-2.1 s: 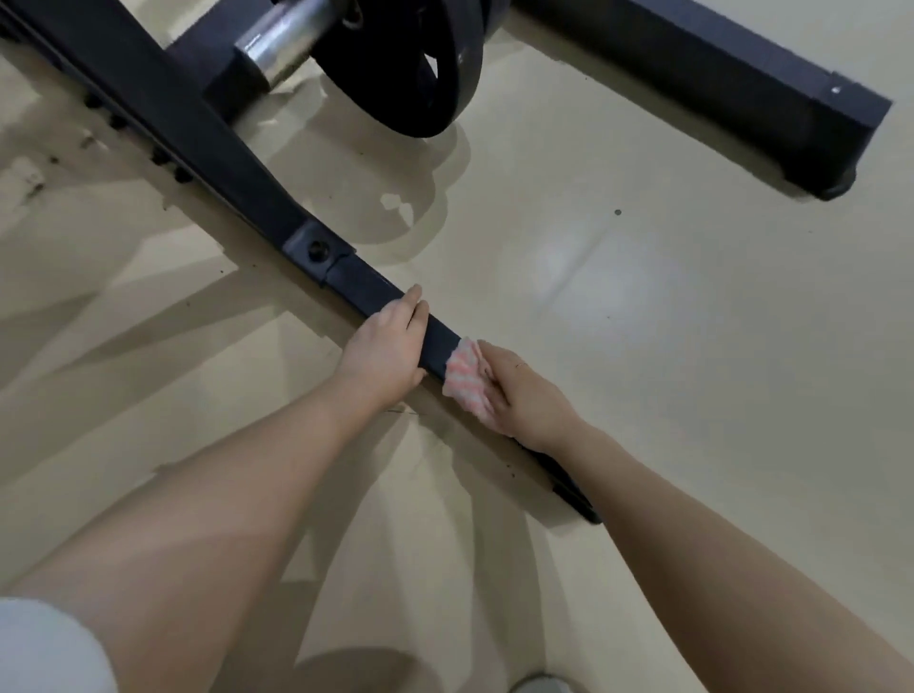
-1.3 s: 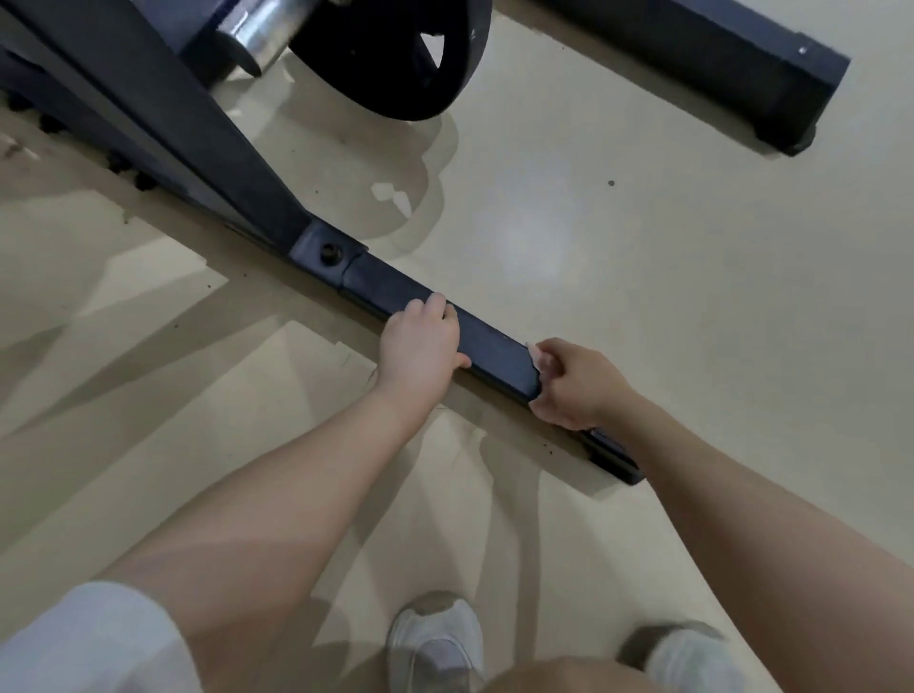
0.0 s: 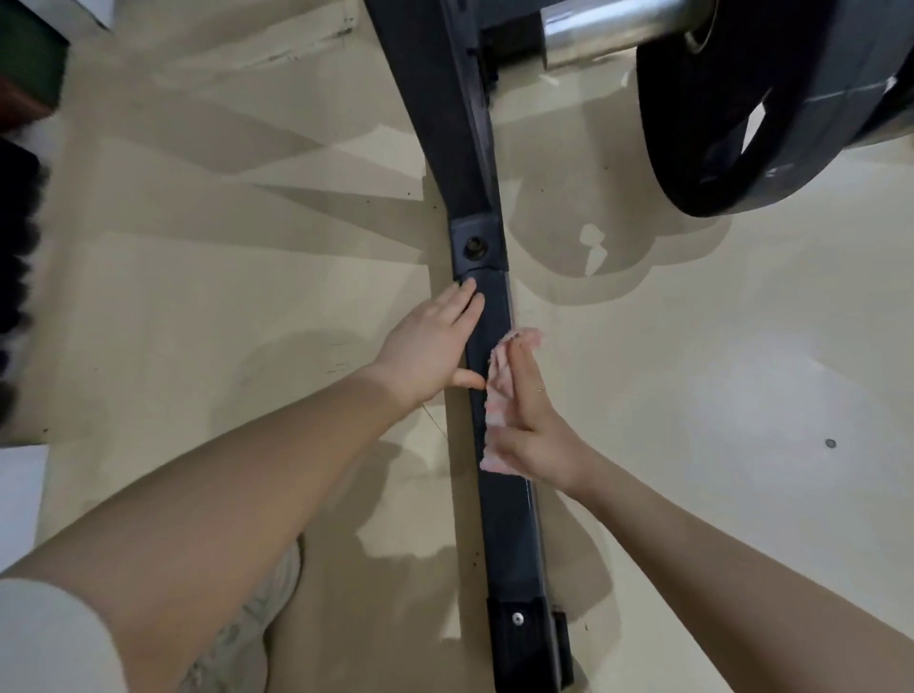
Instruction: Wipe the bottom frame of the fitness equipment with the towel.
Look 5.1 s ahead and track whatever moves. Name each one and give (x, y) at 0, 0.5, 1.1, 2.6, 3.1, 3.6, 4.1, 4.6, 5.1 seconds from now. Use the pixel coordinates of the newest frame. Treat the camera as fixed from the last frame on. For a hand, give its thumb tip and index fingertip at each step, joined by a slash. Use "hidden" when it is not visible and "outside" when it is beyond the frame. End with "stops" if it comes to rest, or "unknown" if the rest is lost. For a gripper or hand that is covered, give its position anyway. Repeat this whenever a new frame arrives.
pink and white striped towel: (503, 400) (497, 336) (498, 348) (503, 307) (503, 289) (486, 205) (458, 93) (436, 7) (451, 44)
left hand: (486, 377)/(477, 280) (484, 380)/(474, 262) (483, 380)/(472, 264) (486, 318)/(460, 234) (487, 323)/(463, 237) (489, 323)/(462, 238) (394, 101)/outside (364, 41)/outside outside
right hand: (490, 432)/(503, 329) (480, 325)/(514, 267) (489, 332)/(505, 294) (494, 289)/(511, 232) (497, 276)/(496, 231) (487, 198)/(481, 157) (442, 75)/(453, 19) (421, 22)/outside (435, 39)/outside

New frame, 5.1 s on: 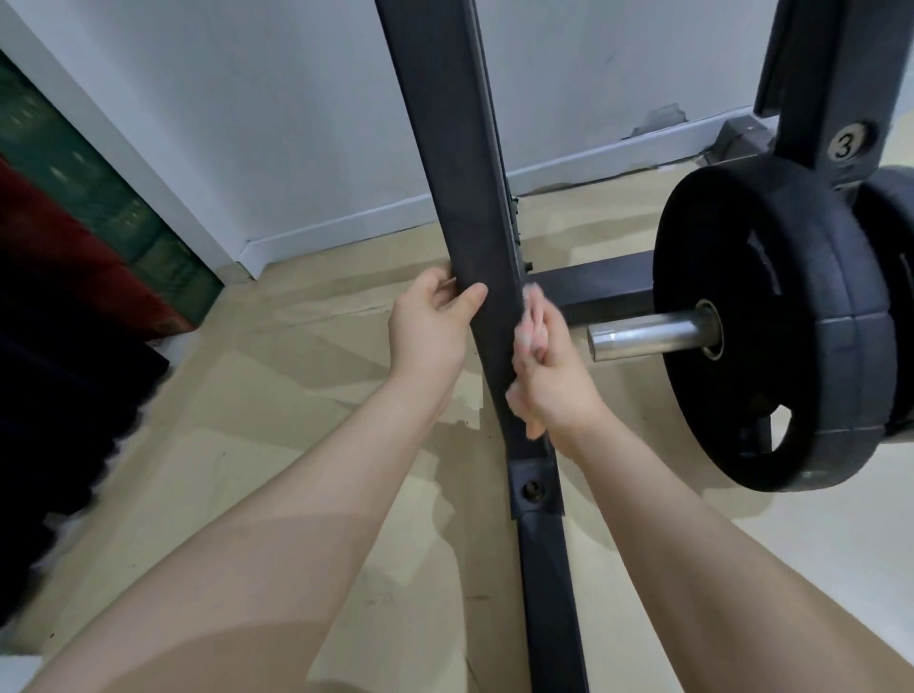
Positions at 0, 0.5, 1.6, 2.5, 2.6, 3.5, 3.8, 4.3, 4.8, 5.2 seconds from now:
pink and white striped towel: (527, 350) (522, 306) (495, 176) (487, 125) (486, 121) outside outside outside (348, 11) (352, 213)
left hand: (477, 287)/(471, 266) (482, 286)/(479, 263) (414, 23)/outside (411, 48)/outside (412, 48)/outside outside outside outside (326, 209)/(323, 209) (275, 232)/(279, 230)
right hand: (516, 346)/(518, 287) (514, 291)/(515, 241) (475, 109)/(473, 70) (470, 74)/outside (461, 80)/outside outside outside outside outside (338, 201)/(351, 162)

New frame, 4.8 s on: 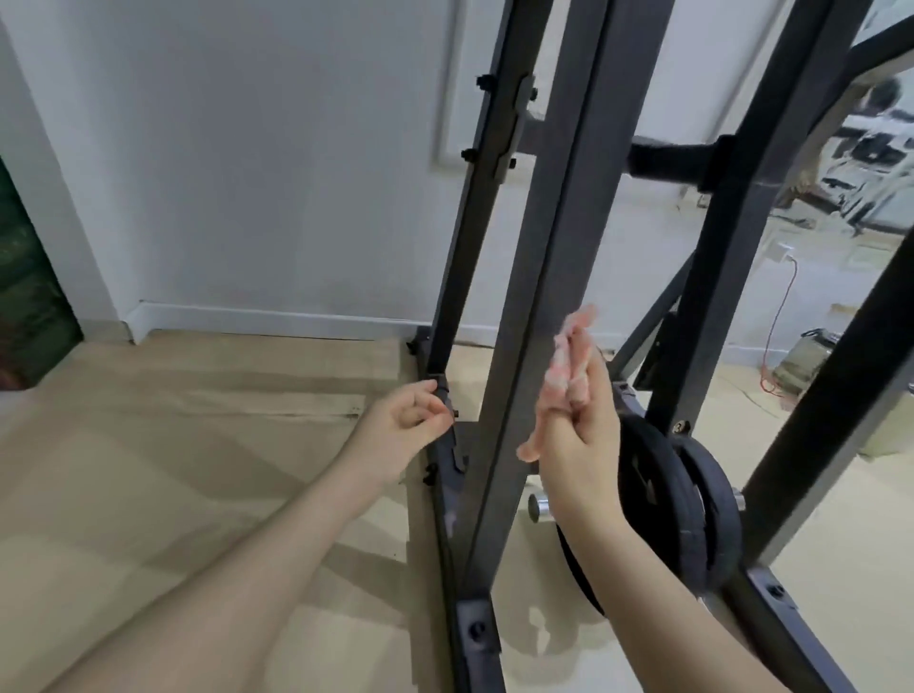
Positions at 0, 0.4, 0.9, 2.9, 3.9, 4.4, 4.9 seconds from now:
pink and white striped towel: (563, 377) (427, 401) (430, 392) (527, 417) (512, 332) (535, 253) (563, 157)
left hand: (451, 419)/(454, 422) (342, 389)/(351, 391) (360, 375)/(349, 391) (465, 460)/(497, 460) (466, 378)/(491, 372) (499, 292)/(516, 260) (507, 225)/(518, 197)
right hand: (549, 360)/(559, 321) (418, 389)/(427, 359) (430, 374)/(427, 378) (480, 430)/(506, 436) (496, 328)/(539, 332) unknown

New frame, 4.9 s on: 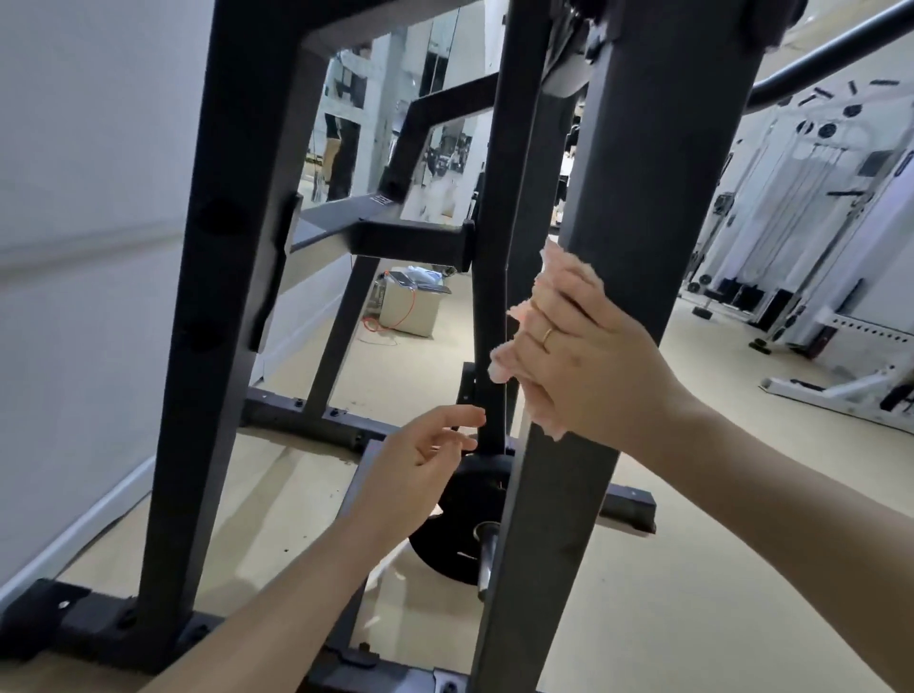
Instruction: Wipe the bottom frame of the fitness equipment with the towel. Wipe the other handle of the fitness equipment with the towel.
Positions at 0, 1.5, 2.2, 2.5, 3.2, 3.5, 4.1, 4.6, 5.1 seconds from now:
pink and white striped towel: (520, 347) outside outside outside outside outside hidden outside outside
left hand: (456, 437)/(489, 410) outside outside outside outside outside outside outside outside
right hand: (523, 369)/(523, 330) outside outside outside outside outside unknown

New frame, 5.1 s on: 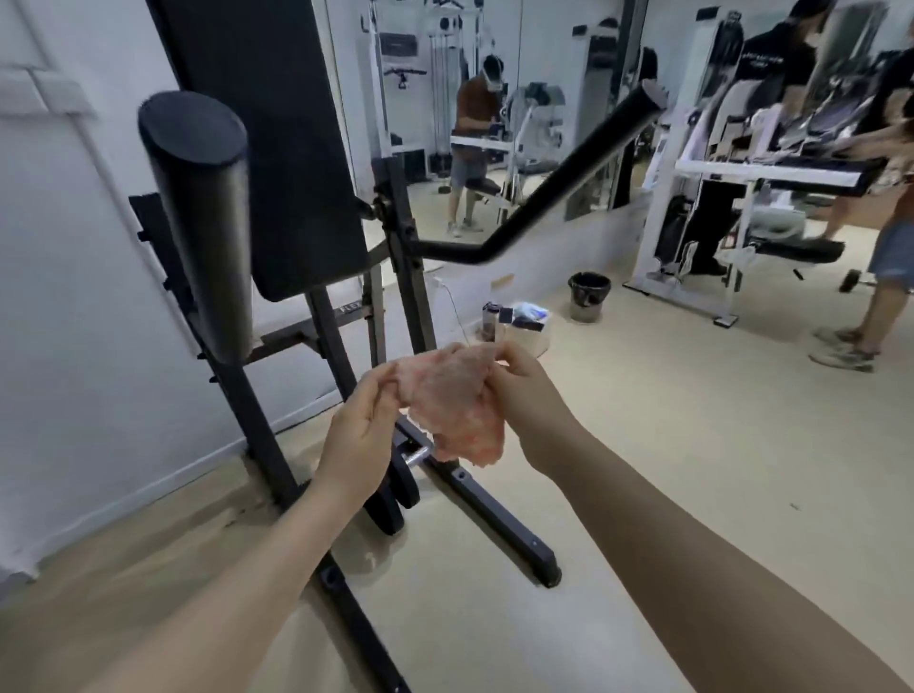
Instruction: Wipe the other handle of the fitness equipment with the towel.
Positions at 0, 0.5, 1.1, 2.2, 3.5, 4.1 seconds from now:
pink and white striped towel: (454, 400) (590, 282) (662, 293) (568, 218) (650, 110) (653, 117)
left hand: (398, 380)/(416, 372) (553, 271)/(554, 272) (633, 251)/(635, 252) (564, 211)/(548, 204) (657, 114)/(669, 81) (656, 114)/(658, 91)
right hand: (472, 352)/(464, 358) (615, 269)/(616, 270) (642, 263)/(623, 246) (551, 184)/(557, 208) (657, 68)/(667, 77) (667, 83)/(655, 82)

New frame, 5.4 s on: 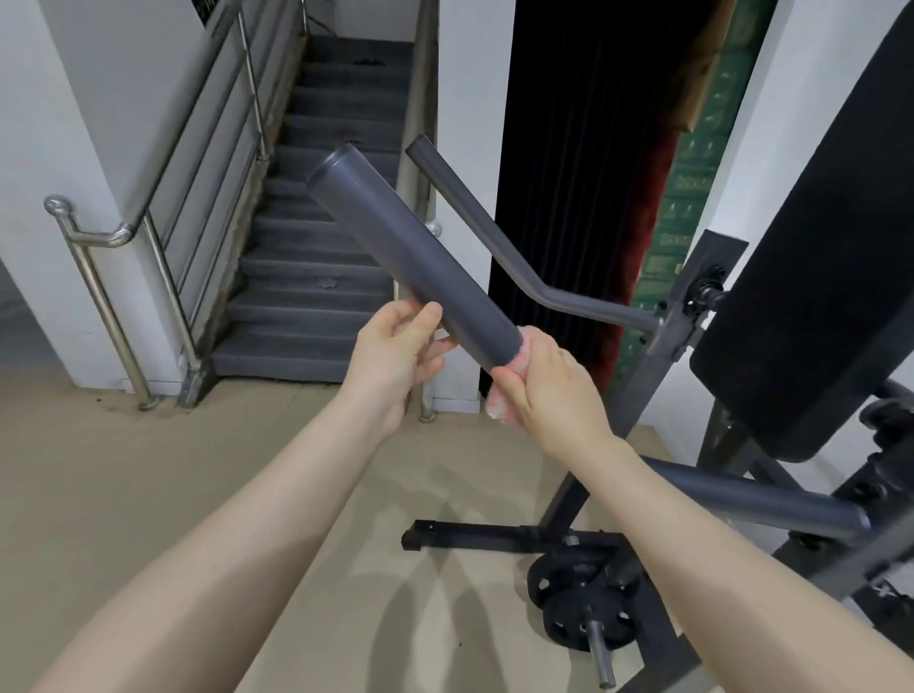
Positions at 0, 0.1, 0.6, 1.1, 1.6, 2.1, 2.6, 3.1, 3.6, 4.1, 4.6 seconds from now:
pink and white striped towel: (508, 377) (460, 319) (400, 235) (413, 273) (422, 283) (444, 306) (505, 363) (532, 377) (569, 425) (614, 473) (755, 491)
left hand: (434, 303)/(440, 307) (434, 302)/(445, 314) (282, 210)/(338, 203) (276, 207)/(317, 181) (324, 226)/(317, 179) (340, 271)/(347, 246) (460, 338)/(454, 308) (496, 364)/(482, 333) (538, 417)/(526, 395) (602, 459)/(580, 437) (629, 470)/(605, 468)
right hand: (497, 364)/(511, 329) (445, 316)/(461, 264) (408, 270)/(422, 191) (402, 283)/(440, 218) (386, 294)/(417, 247) (429, 335)/(456, 269) (478, 388)/(510, 321) (498, 409)/(527, 339) (562, 428)/(565, 384) (619, 464)/(601, 445) (735, 487)/(703, 471)

